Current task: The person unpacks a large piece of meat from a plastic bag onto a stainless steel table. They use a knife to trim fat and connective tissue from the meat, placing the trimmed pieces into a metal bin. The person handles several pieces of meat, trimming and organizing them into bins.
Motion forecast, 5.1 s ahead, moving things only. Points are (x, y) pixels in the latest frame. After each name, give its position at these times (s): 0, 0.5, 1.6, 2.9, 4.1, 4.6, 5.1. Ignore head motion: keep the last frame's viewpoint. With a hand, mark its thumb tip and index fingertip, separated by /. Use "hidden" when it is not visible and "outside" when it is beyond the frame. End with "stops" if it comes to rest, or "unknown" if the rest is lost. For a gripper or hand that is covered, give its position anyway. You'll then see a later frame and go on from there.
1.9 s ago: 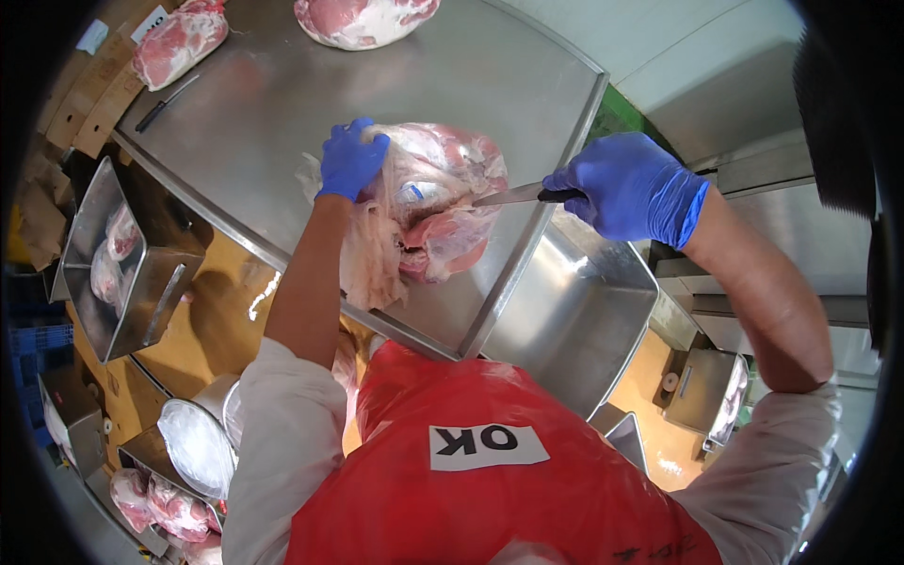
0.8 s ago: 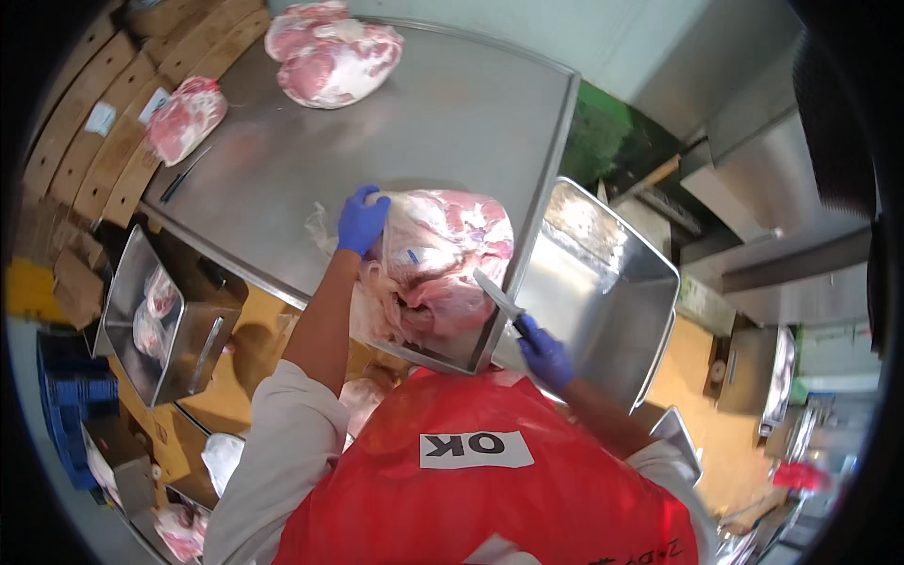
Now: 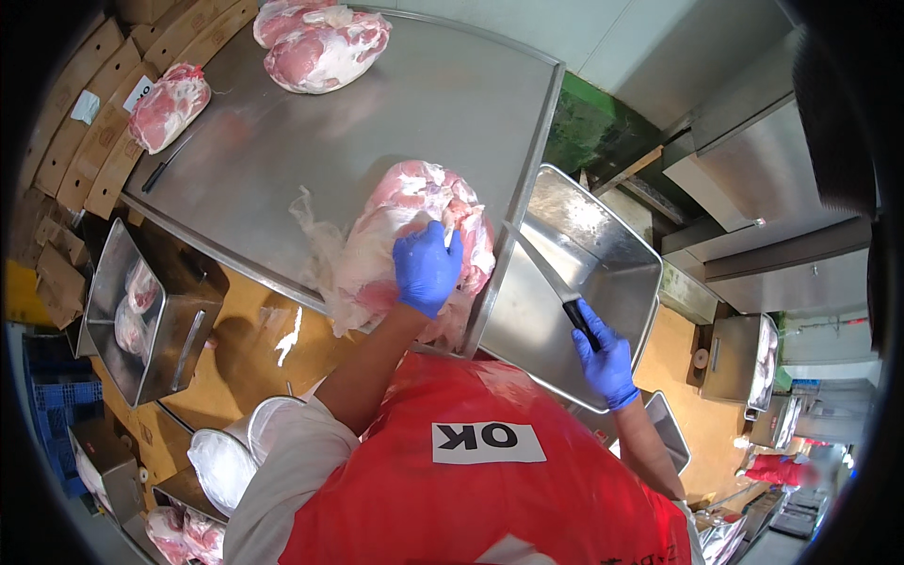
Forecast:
large piece of raw pork: (418, 237) (408, 242) (396, 234) (384, 227) (391, 233) stops
large black-handled knife: (557, 285) (514, 238) (501, 271) (487, 254) (456, 226) (486, 262) (490, 268)
torn translucent plastic bag: (353, 290) (352, 292) (379, 298) (382, 292) (406, 301) (392, 297) (385, 291)
left hand: (457, 234)/(439, 243) (448, 239)/(435, 249) (409, 226)/(391, 239) (395, 214)/(395, 217) (419, 228)/(419, 226) (392, 210)/(385, 215) (404, 223)/(396, 228)
right hand: (573, 334)/(578, 304) (559, 262)/(541, 248) (532, 305)/(527, 275) (515, 281)/(507, 253) (488, 226)/(489, 222) (523, 291)/(508, 262) (521, 304)/(516, 276)

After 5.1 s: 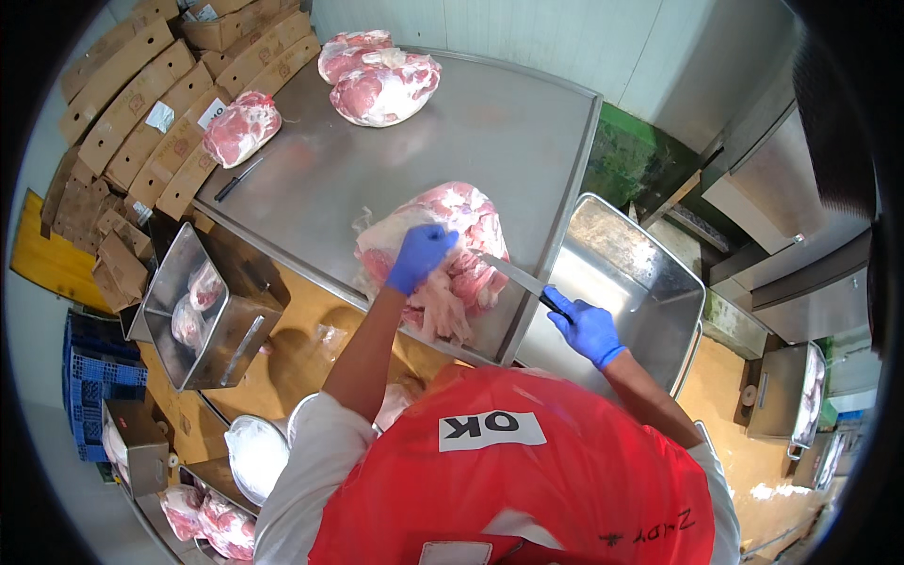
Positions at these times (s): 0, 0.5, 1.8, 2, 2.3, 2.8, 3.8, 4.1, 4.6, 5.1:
large piece of raw pork: (438, 247) (435, 246) (443, 229) (441, 231) (441, 234) (455, 236) (462, 235) (458, 236) (450, 250) (452, 248)
large black-handled knife: (528, 282) (542, 271) (471, 241) (454, 222) (457, 206) (534, 235) (501, 267) (490, 261) (469, 217) (496, 208)
torn translucent plastic bag: (435, 302) (419, 323) (401, 296) (402, 301) (400, 299) (407, 304) (402, 299) (404, 298) (397, 302) (394, 299)
left hand: (452, 238)/(445, 243) (460, 300)/(456, 298) (491, 265)/(485, 265) (489, 267)/(485, 267) (481, 273)/(477, 273) (441, 265)/(442, 273) (458, 258)/(457, 259) (477, 267)/(473, 262) (487, 286)/(482, 286) (482, 297)/(479, 294)
right hand: (556, 317)/(551, 290) (579, 308)/(567, 278) (504, 251)/(490, 240) (471, 207)/(474, 205) (460, 180)/(460, 175) (566, 235)/(561, 223) (549, 295)/(523, 270) (536, 277)/(510, 258) (482, 188)/(482, 179) (513, 183)/(516, 173)

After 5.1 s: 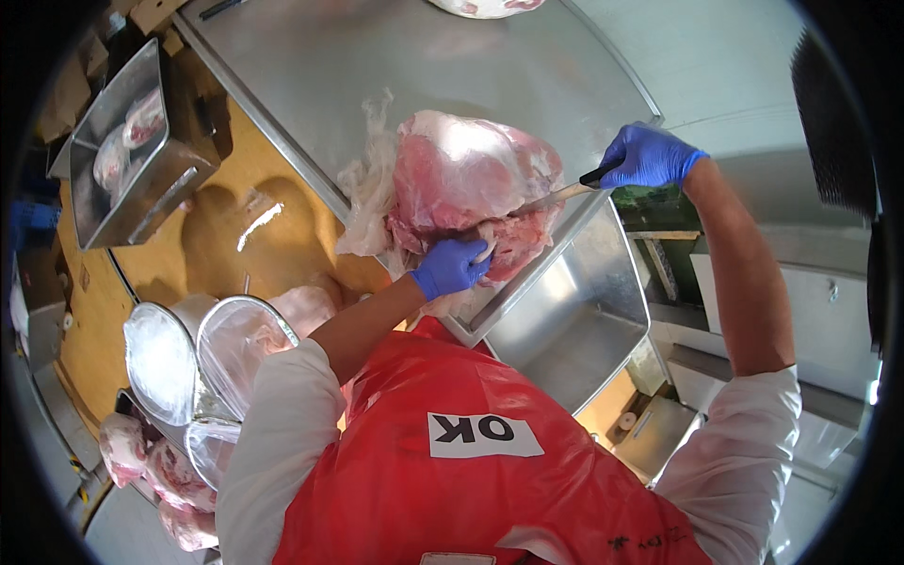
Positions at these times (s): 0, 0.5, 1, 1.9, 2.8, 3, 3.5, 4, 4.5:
large piece of raw pork: (476, 191) (476, 179) (473, 175) (474, 178) (468, 171) stops
large black-handled knife: (569, 191) (569, 254) (519, 229) (532, 181) (518, 174) (520, 169) (553, 201) (505, 192) (535, 214)
left hand: (487, 261)/(484, 255) (458, 220)/(450, 212) (462, 220)/(462, 210) (461, 252)/(461, 243) (454, 240)/(454, 230) (455, 252)/(452, 242) (448, 236)/(444, 226) (477, 235)/(462, 228) (459, 229)/(455, 224)
right hand: (608, 183)/(610, 170) (621, 298)/(614, 268) (565, 258)/(548, 232) (574, 161)/(569, 156) (544, 159)/(563, 137) (545, 142)/(562, 111) (601, 217)/(599, 191) (542, 189)/(549, 182) (578, 247)/(575, 215)

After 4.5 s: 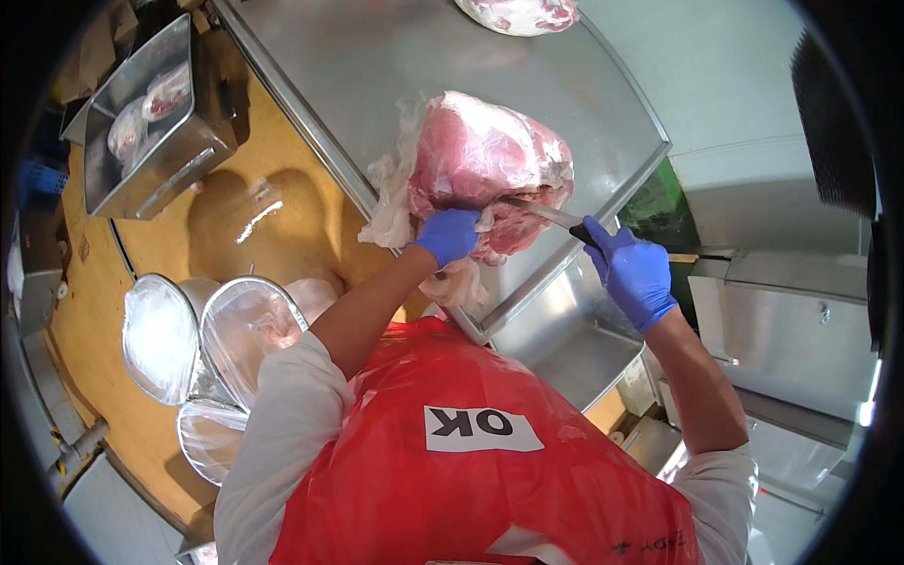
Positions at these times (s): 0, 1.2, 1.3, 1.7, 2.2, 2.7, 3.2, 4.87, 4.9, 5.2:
large piece of raw pork: (490, 172) (510, 196) (512, 198) (508, 205) (522, 227) (532, 239) (519, 234) (523, 207) (521, 202) (513, 179)
large black-handled knife: (557, 216) (553, 264) (569, 270) (550, 229) (547, 207) (573, 234) (590, 318) (592, 280) (593, 281) (574, 302)
torn translucent plastic bag: (400, 219) (403, 211) (405, 211) (406, 209) (407, 219) (404, 206) (400, 209) (485, 278) (483, 277) (483, 266)
left hand: (479, 229)/(474, 224) (461, 206)/(464, 205) (472, 217)/(473, 212) (493, 245)/(491, 237) (486, 259)/(481, 252) (479, 232)/(475, 227) (462, 257)/(462, 234) (530, 241)/(524, 245) (530, 239)/(524, 242) (524, 232)/(519, 237)
right hand: (594, 249)/(593, 220) (580, 312)/(592, 286) (596, 308)/(603, 283) (583, 237)/(587, 229) (573, 176)/(584, 162) (606, 227)/(624, 218) (622, 354)/(624, 349) (605, 321)/(608, 321) (603, 320)/(606, 320) (583, 334)/(588, 331)

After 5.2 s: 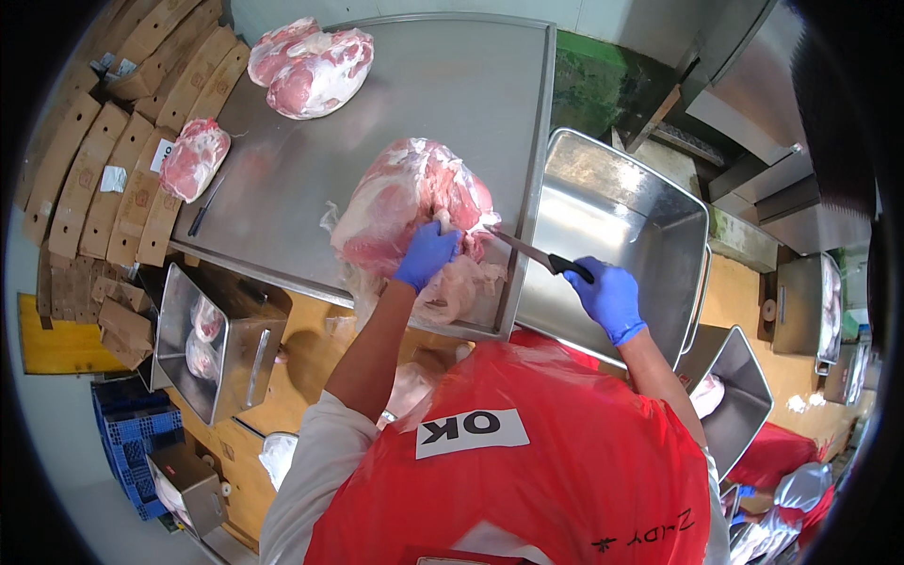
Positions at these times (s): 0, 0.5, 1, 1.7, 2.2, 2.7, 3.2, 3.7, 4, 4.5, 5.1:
large piece of raw pork: (412, 209) (395, 213) (405, 210) (420, 191) (427, 184) (416, 206) (422, 272) (417, 256) (421, 248) (420, 263) (430, 279)
large black-handled knife: (540, 256) (504, 256) (489, 235) (481, 185) (485, 171) (480, 169) (492, 216) (508, 226) (547, 279) (527, 292) (537, 264)
torn translucent plastic bag: (441, 290) (439, 290) (484, 280) stops
left hand: (458, 236)/(461, 242) (428, 274)/(425, 277) (380, 172)/(346, 159) (411, 150)/(372, 141) (420, 152)/(379, 137) (424, 174)/(393, 146) (425, 200)/(393, 183) (408, 196)/(378, 175) (429, 220)/(416, 165) (415, 206)/(393, 175) (413, 225)/(389, 209)
right hand: (570, 277)/(580, 268) (539, 277)/(547, 268) (519, 258)/(527, 248) (512, 197)/(524, 191) (517, 178)/(524, 169) (503, 146)/(504, 139) (514, 194)/(525, 174) (545, 228)/(553, 213) (570, 298)/(576, 280) (545, 310)/(543, 293) (573, 284)/(563, 265)

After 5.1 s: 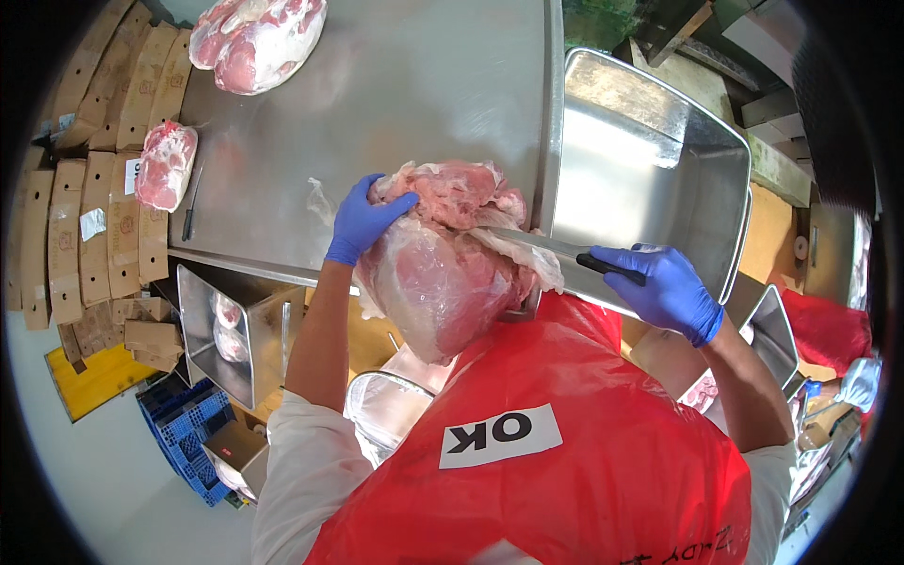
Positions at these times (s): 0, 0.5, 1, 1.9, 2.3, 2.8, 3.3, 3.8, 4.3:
large piece of raw pork: (441, 257) (447, 260) (448, 258) (451, 258) (447, 257) (413, 248) (405, 253) (412, 254) hidden
large black-handled knife: (568, 253) (556, 249) (567, 241) (543, 246) (544, 243) (520, 234) (538, 163) (486, 124) (480, 150)
torn translucent plastic bag: (520, 254) (520, 254) (520, 254) (520, 254) (520, 254) (520, 254) (520, 254) (520, 254) (529, 230)
left hand: (410, 201)/(379, 179) (409, 206)/(383, 189) (396, 206)/(375, 191) (401, 206)/(380, 197) (390, 195)/(374, 195) (491, 293)/(456, 242) (485, 282)/(450, 237) (464, 299)/(437, 249) unknown
right hand: (613, 280)/(600, 254) (597, 273)/(584, 248) (613, 276)/(600, 244) (584, 275)/(572, 245) (581, 270)/(575, 241) (583, 250)/(567, 229) (576, 155)/(558, 139) (480, 175)/(486, 155) (455, 236)/(453, 227)

